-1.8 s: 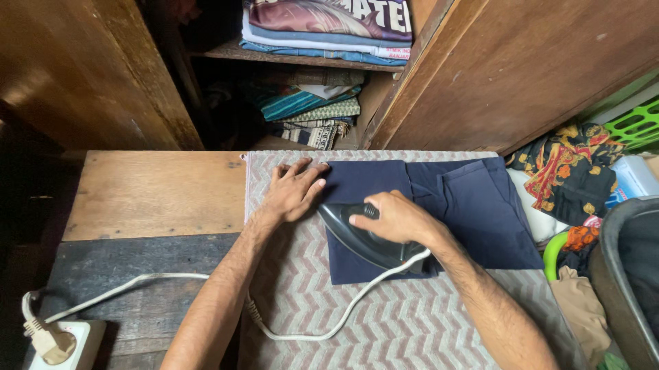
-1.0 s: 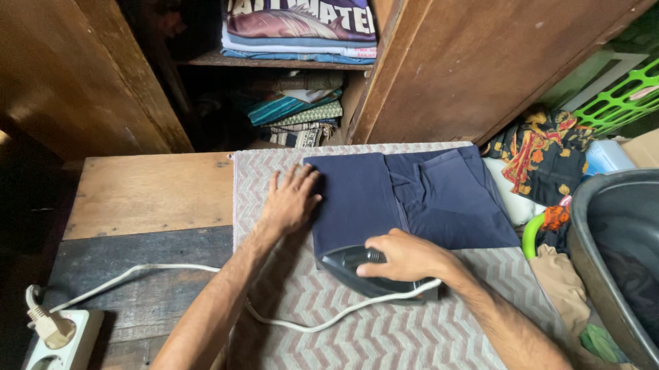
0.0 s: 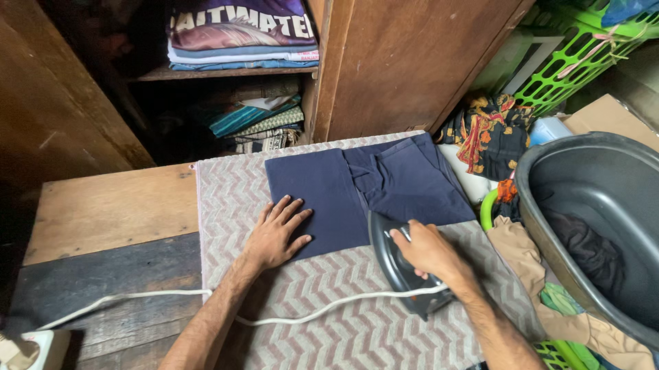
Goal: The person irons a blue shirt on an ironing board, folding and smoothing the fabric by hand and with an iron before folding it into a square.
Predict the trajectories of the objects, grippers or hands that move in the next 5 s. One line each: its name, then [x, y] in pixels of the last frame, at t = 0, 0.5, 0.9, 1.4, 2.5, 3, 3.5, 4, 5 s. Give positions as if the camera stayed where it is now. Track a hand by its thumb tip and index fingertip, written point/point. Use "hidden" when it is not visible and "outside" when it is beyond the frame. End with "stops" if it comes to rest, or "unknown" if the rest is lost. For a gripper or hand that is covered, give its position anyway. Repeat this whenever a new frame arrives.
black electric iron: [407, 263] [367, 223] [271, 164] [180, 153] [152, 177] [154, 182] stops
navy blue garment: [364, 193] [364, 193] [364, 193] [364, 193] [364, 193] [364, 193] [364, 193] [378, 191] [403, 186]
left hand: [309, 238]/[308, 209] [308, 256]/[301, 253] [258, 250]/[261, 257] [178, 252]/[160, 241] [181, 253]/[155, 227] [183, 249]/[172, 236] [270, 194]/[260, 194] [287, 173]/[281, 176] [415, 131]/[424, 125]
right hand: [394, 229]/[410, 236] [366, 204]/[380, 219] [279, 156]/[272, 145] [163, 193]/[156, 166] [154, 220]/[144, 209] [181, 226]/[172, 209] [275, 256]/[275, 230] [290, 241]/[296, 241] [444, 197]/[445, 190]

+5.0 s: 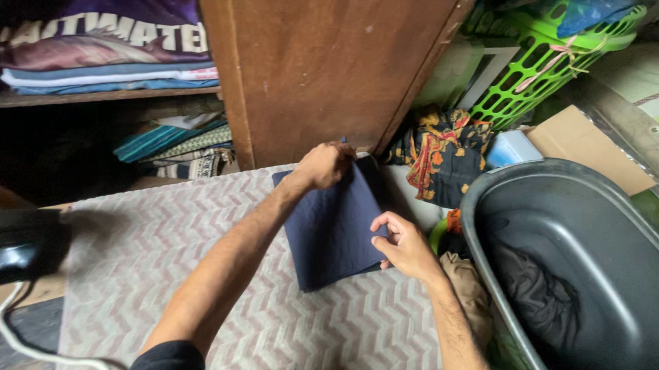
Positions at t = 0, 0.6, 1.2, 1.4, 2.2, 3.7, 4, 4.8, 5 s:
navy blue garment: [335, 224] [347, 222] [348, 219] [344, 216] [314, 219] [258, 272] stops
left hand: [344, 164]/[355, 157] [376, 174]/[380, 166] [314, 189]/[303, 176] [306, 190]/[277, 180] [262, 184]/[242, 179] [204, 228]/[194, 233] [201, 227]/[189, 236] [263, 237]/[265, 220] [267, 211]/[275, 196]
right hand: [372, 242]/[372, 233] [397, 242]/[403, 230] [386, 225]/[400, 216] [384, 217]/[392, 217] [353, 210]/[366, 195] [268, 195]/[274, 194] [265, 199]/[272, 197] [322, 261]/[332, 269] [323, 264]/[331, 275]

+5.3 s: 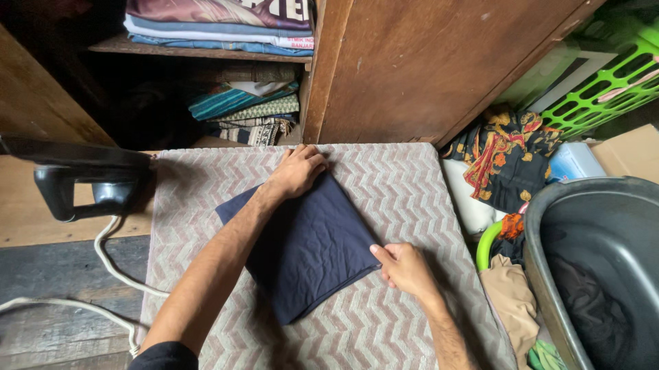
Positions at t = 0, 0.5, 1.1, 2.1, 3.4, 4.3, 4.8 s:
navy blue garment: [303, 241] [297, 244] [299, 222] [289, 227] [293, 242] [286, 238] [286, 238]
left hand: [322, 170]/[324, 165] [329, 207]/[336, 190] [331, 283]/[336, 270] [311, 313]/[305, 247] [243, 189]/[231, 196] [301, 262]/[291, 215] [296, 334]/[293, 242]
right hand: [373, 249]/[379, 264] [373, 250]/[383, 266] [377, 249]/[378, 261] [331, 238]/[333, 211] [313, 158]/[318, 161] [303, 199]/[309, 175] [307, 252]/[316, 210]

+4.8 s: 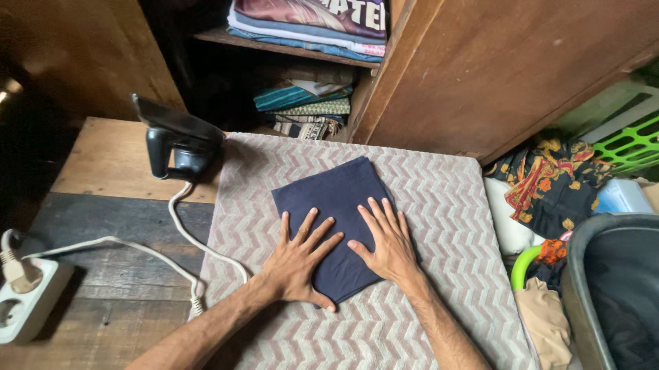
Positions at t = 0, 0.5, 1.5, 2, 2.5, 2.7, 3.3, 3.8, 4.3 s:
black electric iron: [181, 139] [181, 139] [180, 124] [265, 162] [349, 244] [351, 258] [356, 290] [383, 299] [393, 265]
left hand: [332, 317]/[340, 232] [247, 233]/[241, 223] [185, 204]/[169, 190] [227, 225]/[231, 215] [314, 257]/[313, 252] [316, 267]/[294, 214] [300, 305]/[291, 215] [321, 256]/[318, 218] [358, 286]/[354, 227]
right hand: [350, 244]/[362, 206] [292, 221]/[295, 190] [164, 171]/[166, 159] [252, 165]/[251, 163] [338, 216]/[346, 226] [338, 234]/[355, 244] [344, 287]/[360, 281] [376, 281]/[392, 277] [387, 234]/[405, 234]

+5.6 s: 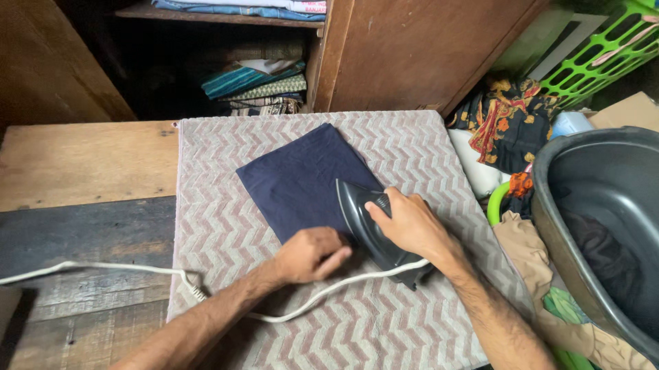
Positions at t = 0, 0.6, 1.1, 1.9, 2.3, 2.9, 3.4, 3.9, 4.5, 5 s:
black electric iron: [381, 230] [391, 228] [422, 234] [350, 223] [348, 243] [373, 254] [336, 248] [384, 260] [358, 196] [349, 164]
left hand: [346, 255]/[338, 256] [337, 262]/[346, 236] [340, 267]/[350, 239] [302, 205]/[315, 187] [311, 235]/[313, 188] [299, 229]/[311, 209] [296, 233]/[304, 210] [296, 223]/[303, 207] [320, 189]/[300, 149] [316, 167]/[309, 147]
right hand: [370, 204]/[388, 204] [385, 198]/[404, 197] [415, 198]/[436, 203] [337, 223]/[362, 211] [342, 265]/[360, 244] [367, 262]/[396, 245] [326, 265]/[357, 246] [370, 257]/[393, 241] [342, 166]/[361, 174] [334, 132]/[354, 140]

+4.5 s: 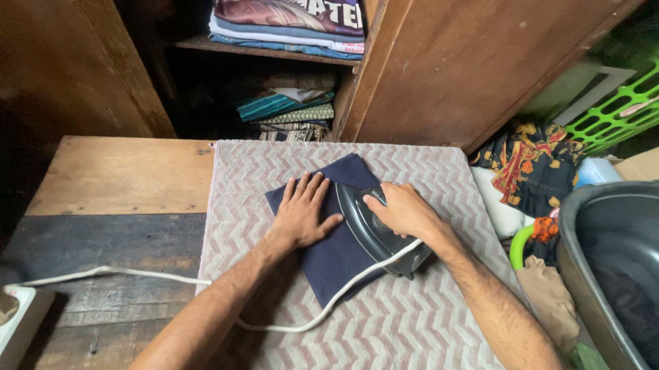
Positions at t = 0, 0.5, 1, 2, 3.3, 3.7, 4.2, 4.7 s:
black electric iron: [379, 228] [370, 195] [385, 201] [388, 195] [421, 248] [428, 266] [431, 261] [385, 239]
left hand: [340, 218]/[323, 178] [338, 196]/[332, 176] [335, 165]/[330, 163] [349, 164]/[355, 160] [353, 183]/[363, 162] [391, 243]/[393, 206] [344, 208]/[348, 190] [322, 210]/[325, 185]
right hand: [365, 198]/[382, 207] [358, 163]/[376, 172] [378, 168]/[395, 181] [382, 166]/[399, 181] [421, 214]/[437, 225] [431, 232]/[447, 241] [425, 231]/[442, 235] [370, 222]/[385, 222]

